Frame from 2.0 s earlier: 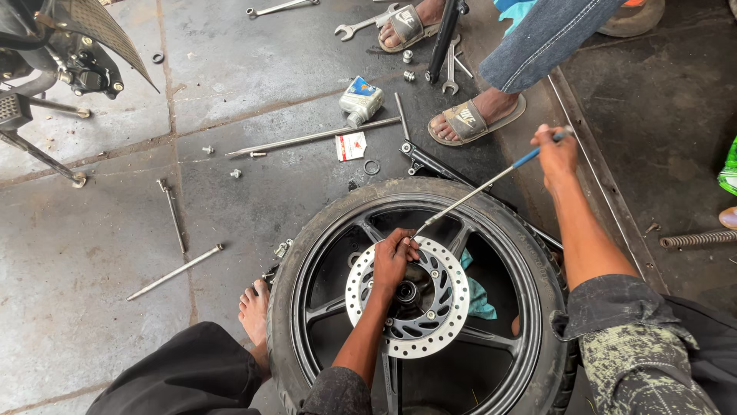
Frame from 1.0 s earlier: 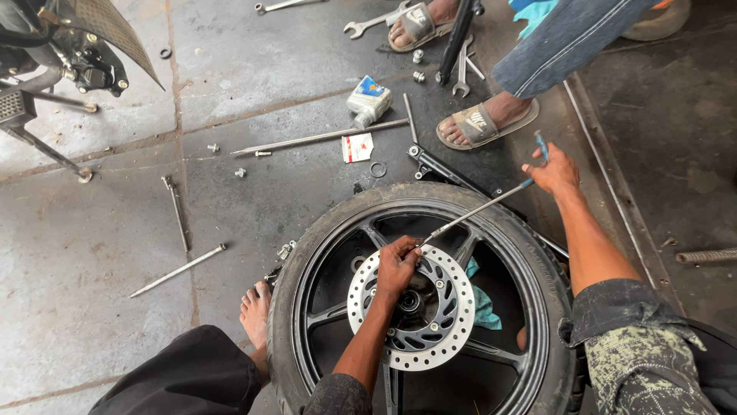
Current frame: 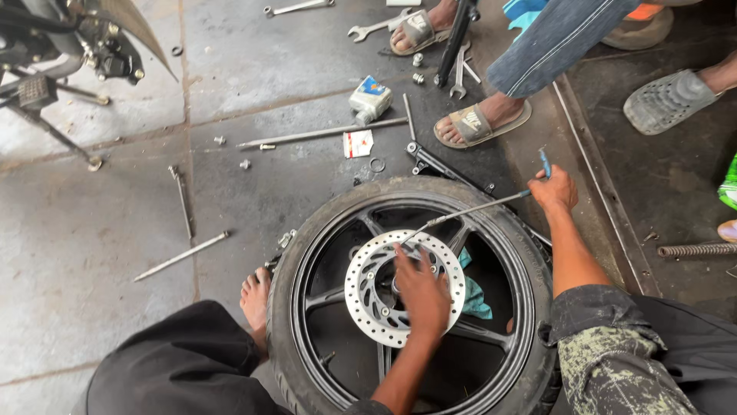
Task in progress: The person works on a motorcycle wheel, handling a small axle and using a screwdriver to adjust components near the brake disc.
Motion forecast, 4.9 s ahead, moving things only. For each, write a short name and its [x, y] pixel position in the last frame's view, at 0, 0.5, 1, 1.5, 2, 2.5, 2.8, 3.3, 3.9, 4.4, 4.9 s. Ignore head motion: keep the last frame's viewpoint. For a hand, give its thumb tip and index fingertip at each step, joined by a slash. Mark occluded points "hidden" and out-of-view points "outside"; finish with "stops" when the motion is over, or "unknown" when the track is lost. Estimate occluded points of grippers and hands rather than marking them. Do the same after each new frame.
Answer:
T-handle socket wrench with blue grip: [497, 202] [503, 205] [508, 212] [518, 217] [528, 226] [526, 220] [521, 214] [499, 210] [503, 199] [510, 188] [523, 164]
metal Allen key: [411, 236] [410, 238] [413, 238] [417, 241] [422, 241] [420, 237] [418, 239] [413, 234] [420, 230] [420, 233] [431, 169]
left hand: [444, 276]/[420, 249] [455, 304]/[451, 264] [453, 302]/[451, 261] [456, 297]/[456, 255] [458, 299]/[459, 256] [460, 299]/[458, 256] [458, 297]/[456, 253] [412, 244]/[409, 231] [419, 236]/[413, 232] [416, 240]/[411, 236] [410, 180]/[410, 196]
right hand: [532, 185]/[541, 178] [539, 190]/[548, 186] [547, 198]/[557, 194] [560, 204]/[569, 200] [573, 215]/[586, 212] [567, 206]/[581, 205] [563, 199]/[574, 195] [535, 189]/[542, 184] [535, 174]/[551, 170] [546, 152]/[547, 156] [562, 149]/[561, 157]

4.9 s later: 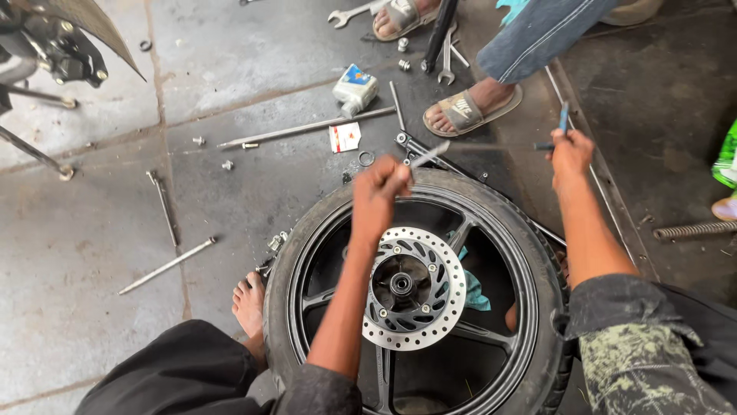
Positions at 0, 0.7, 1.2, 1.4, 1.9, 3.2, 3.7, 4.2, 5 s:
T-handle socket wrench with blue grip: [516, 146] [542, 161] [539, 177] [539, 176] [524, 179] [526, 182] [523, 181] [521, 180] [507, 175]
metal Allen key: [424, 159] [425, 221] [420, 223] [420, 229] [431, 232] [431, 234] [431, 235] [427, 234] [423, 227]
left hand: [403, 172]/[403, 189] [423, 236]/[421, 235] [422, 239]/[415, 242] [423, 244]/[416, 247] [434, 247]/[427, 250] [436, 246]/[424, 247] [440, 249]/[425, 256] [437, 247]/[426, 252] [430, 224]/[417, 225]
right hand: [555, 130]/[554, 138] [547, 125]/[555, 108] [540, 165]/[542, 145] [539, 157]/[542, 142] [523, 182]/[518, 165] [522, 186]/[519, 174] [520, 188]/[518, 176] [517, 186]/[516, 175] [506, 180]/[502, 168]

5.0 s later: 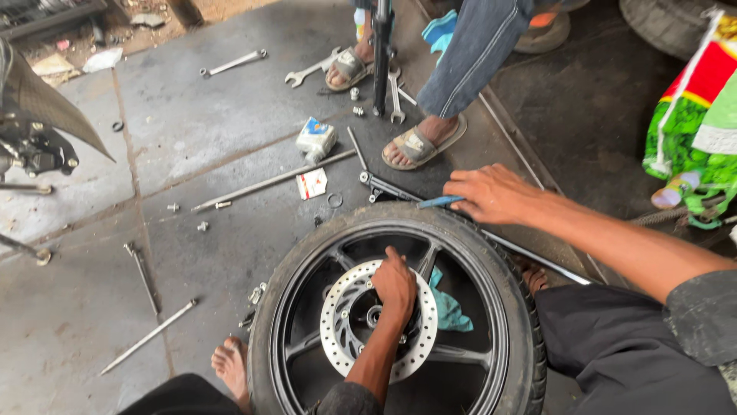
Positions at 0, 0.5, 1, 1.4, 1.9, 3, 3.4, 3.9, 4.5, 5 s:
T-handle socket wrench with blue grip: [456, 204] [472, 219] [466, 193] [423, 198] [412, 219] [439, 183] [431, 194] [424, 193] [418, 200] [415, 208]
metal Allen key: [397, 261] [395, 255] [394, 255] [400, 261] [401, 262] [404, 260] [367, 243] [377, 253] [380, 252] [385, 255]
left hand: [404, 258]/[392, 259] [403, 259]/[391, 262] [401, 264]/[392, 265] [408, 269]/[399, 278] [409, 270]/[402, 281] [408, 264]/[404, 272] [372, 245]/[367, 260] [375, 259]/[369, 268] [379, 264]/[377, 265] [381, 267]/[376, 262]
right hand: [455, 209]/[451, 198] [479, 224]/[464, 218] [470, 208]/[468, 193] [460, 206]/[442, 184] [444, 223]/[439, 214] [471, 182]/[464, 165] [468, 192]/[453, 177] [458, 191]/[441, 182] [442, 201]/[430, 185] [441, 207]/[431, 192]

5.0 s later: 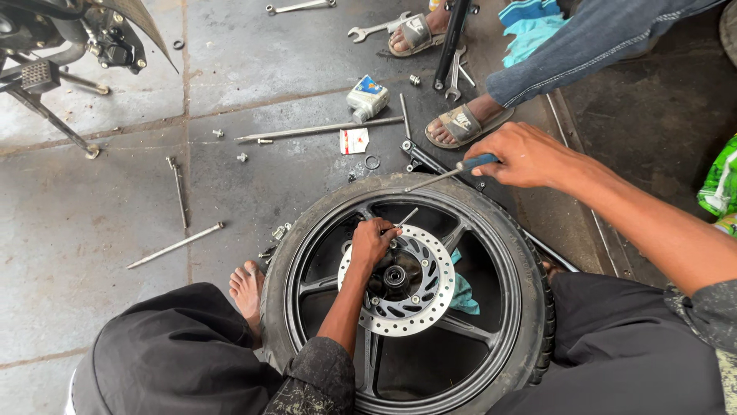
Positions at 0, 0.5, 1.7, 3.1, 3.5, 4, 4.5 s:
T-handle socket wrench with blue grip: [450, 174] [447, 172] [448, 149] [472, 191] [472, 177] [463, 168] [460, 193]
left hand: [399, 232]/[394, 226] [408, 235]/[398, 228] [403, 230]/[399, 230] [400, 230]/[400, 228] [404, 239]/[404, 229] [419, 246]/[408, 234] [420, 245]/[407, 233]
right hand: [477, 176]/[469, 161] [472, 173]/[463, 159] [473, 147]/[461, 134] [473, 191]/[477, 179] [476, 170]/[488, 158] [472, 170]/[472, 160] [460, 174]/[464, 164]

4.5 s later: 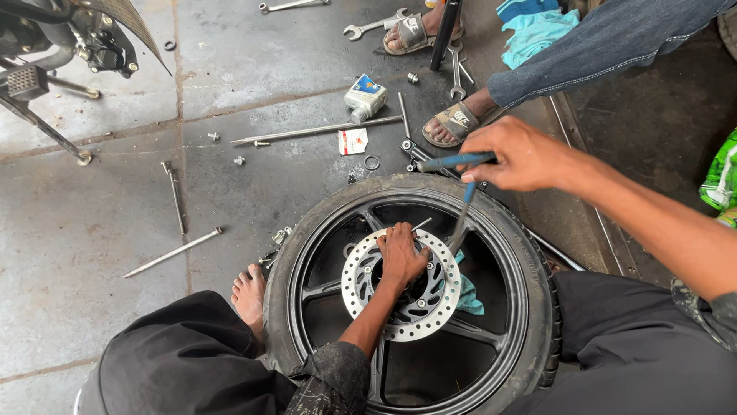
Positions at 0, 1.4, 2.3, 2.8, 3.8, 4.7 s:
T-handle socket wrench with blue grip: [466, 202] [452, 193] [463, 204] [466, 195] [462, 214] [424, 195]
metal Allen key: [419, 226] [419, 226] [419, 225] [414, 228] [369, 244] [374, 243]
left hand: [425, 250]/[412, 238] [429, 251]/[412, 238] [427, 245]/[412, 237] [407, 234]/[404, 232] [372, 252]/[368, 255] [376, 252]/[372, 259]
right hand: [467, 183]/[470, 172] [460, 184]/[462, 170] [461, 186]/[460, 178] [469, 172]/[477, 164] [467, 200]/[463, 189] [447, 194]/[444, 181]

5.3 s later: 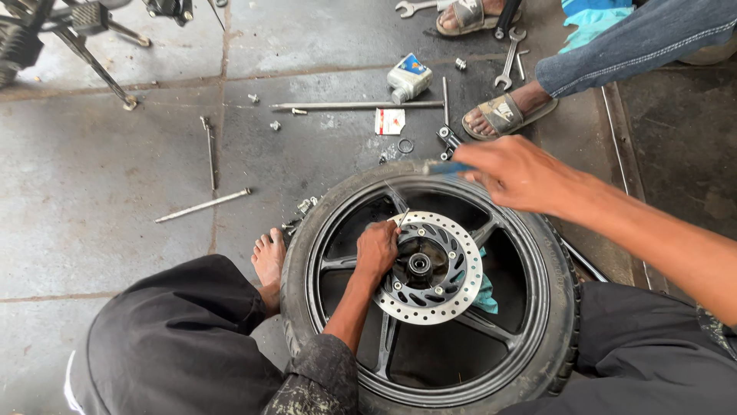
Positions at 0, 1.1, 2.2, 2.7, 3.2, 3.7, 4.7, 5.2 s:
T-handle socket wrench with blue grip: [438, 171] [485, 122] [527, 185] [528, 186] [518, 179] [518, 178] [530, 173] [531, 173]
metal Allen key: [402, 220] [397, 212] [437, 128] [459, 226] [468, 231] [461, 227] [470, 242] [468, 224]
left hand: [399, 228]/[394, 232] [395, 218]/[391, 219] [424, 144]/[417, 163] [455, 238]/[453, 239] [461, 242]/[459, 245] [457, 234]/[453, 240] [456, 244]/[462, 242] [456, 230]/[449, 234]
right hand: [478, 170]/[454, 154] [533, 121]/[522, 103] [566, 179]/[563, 165] [556, 180]/[551, 170] [541, 175]/[535, 160] [543, 171]/[538, 158] [551, 170]/[547, 156] [552, 168]/[550, 155]

